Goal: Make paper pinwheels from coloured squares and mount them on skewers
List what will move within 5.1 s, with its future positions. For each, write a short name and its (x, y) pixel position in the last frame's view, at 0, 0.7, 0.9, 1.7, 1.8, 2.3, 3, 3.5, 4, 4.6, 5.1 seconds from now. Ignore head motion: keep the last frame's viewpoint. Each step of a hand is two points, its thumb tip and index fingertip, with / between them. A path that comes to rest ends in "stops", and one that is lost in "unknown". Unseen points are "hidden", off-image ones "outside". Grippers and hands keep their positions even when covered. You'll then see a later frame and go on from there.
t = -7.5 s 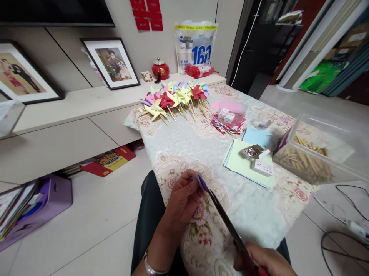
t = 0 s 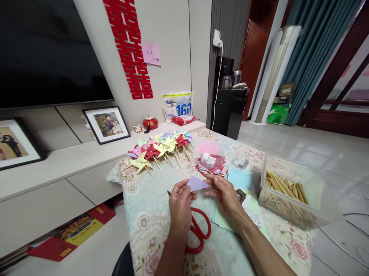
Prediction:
purple paper square: (197, 184) (202, 194) (203, 192) (202, 190) (202, 189) (205, 186) (197, 190) (195, 189) (198, 191) (194, 189) (196, 189)
left hand: (192, 185)/(189, 182) (197, 188)/(196, 186) (191, 186)/(195, 183) (193, 185)/(199, 187) (189, 184)/(198, 186) (203, 191)/(202, 186) (204, 191)/(198, 183) (195, 193)/(186, 181) (200, 190)/(196, 184) (194, 190)/(188, 185) (198, 190)/(193, 183)
right hand: (212, 178)/(206, 177) (204, 188)/(203, 185) (205, 189)/(204, 183) (204, 185)/(211, 195) (205, 184)/(210, 193) (207, 183)/(211, 190) (205, 185)/(203, 188) (205, 188)/(202, 176) (204, 190)/(205, 180) (209, 181)/(205, 180) (204, 189)/(206, 178)

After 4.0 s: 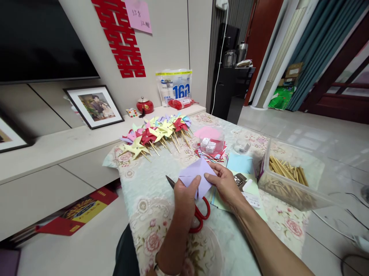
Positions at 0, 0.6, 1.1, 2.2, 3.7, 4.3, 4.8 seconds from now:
left hand: (199, 175)/(195, 168) (192, 174)/(186, 169) (197, 175)/(191, 168) (196, 174)/(190, 168) (193, 175)/(186, 165) (192, 172)/(187, 165) (198, 174)/(194, 168)
right hand: (203, 174)/(204, 164) (209, 165)/(205, 165) (204, 174)/(205, 162) (201, 178)/(203, 163) (206, 171)/(204, 165) (204, 173)/(211, 156) (200, 176)/(206, 157)

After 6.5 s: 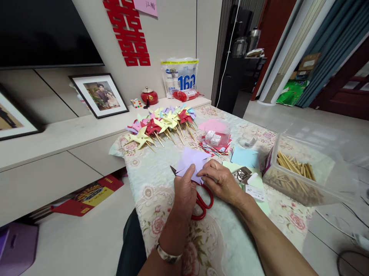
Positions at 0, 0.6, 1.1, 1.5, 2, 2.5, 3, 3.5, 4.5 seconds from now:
purple paper square: (193, 163) (195, 162) (197, 161) (199, 162) (199, 161) (199, 163) (205, 169) (207, 173) (207, 169)
left hand: (197, 165)/(193, 161) (200, 166)/(197, 162) (201, 166)/(199, 164) (202, 167)/(201, 166) (202, 168)/(202, 167) (203, 168)/(203, 173) (207, 171)/(205, 173) (209, 176)/(208, 179) (211, 172)/(207, 166)
right hand: (205, 177)/(195, 177) (202, 176)/(198, 180) (203, 172)/(205, 177) (204, 171)/(207, 175) (205, 171)/(208, 175) (206, 171)/(207, 175) (219, 159)/(219, 148) (210, 176)/(209, 151) (209, 172)/(208, 156)

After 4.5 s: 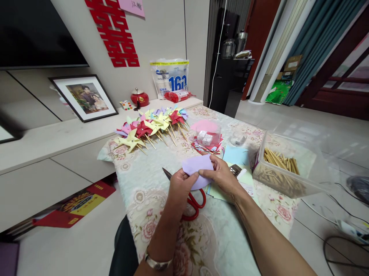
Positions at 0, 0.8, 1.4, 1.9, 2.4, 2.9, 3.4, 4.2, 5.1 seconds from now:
purple paper square: (198, 169) (190, 167) (189, 166) (189, 167) (190, 168) (191, 168) (193, 169) (203, 185) (198, 169)
left hand: (202, 172)/(199, 166) (193, 169)/(191, 167) (193, 169)/(191, 164) (194, 170)/(192, 165) (195, 171)/(194, 166) (196, 172)/(194, 167) (197, 173)/(196, 169) (207, 189)/(207, 184) (202, 171)/(200, 163)
right hand: (200, 171)/(199, 156) (201, 170)/(199, 152) (198, 176)/(194, 177) (197, 174)/(197, 177) (199, 173)/(201, 177) (200, 172)/(201, 177) (204, 164)/(205, 160) (208, 186)/(194, 162) (200, 169)/(203, 148)

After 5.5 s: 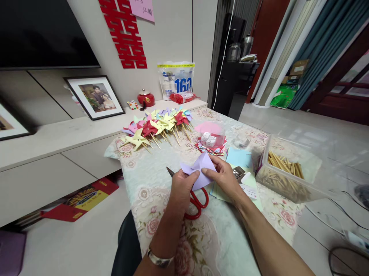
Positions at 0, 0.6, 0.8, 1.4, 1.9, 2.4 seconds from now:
left hand: (202, 170)/(200, 165) (194, 169)/(193, 164) (194, 169)/(193, 166) (197, 172)/(195, 167) (198, 172)/(196, 168) (200, 173)/(199, 169)
right hand: (203, 169)/(201, 155) (205, 171)/(202, 164) (206, 172)/(202, 167) (205, 177)/(199, 176) (202, 176)/(201, 179) (203, 176)/(202, 178)

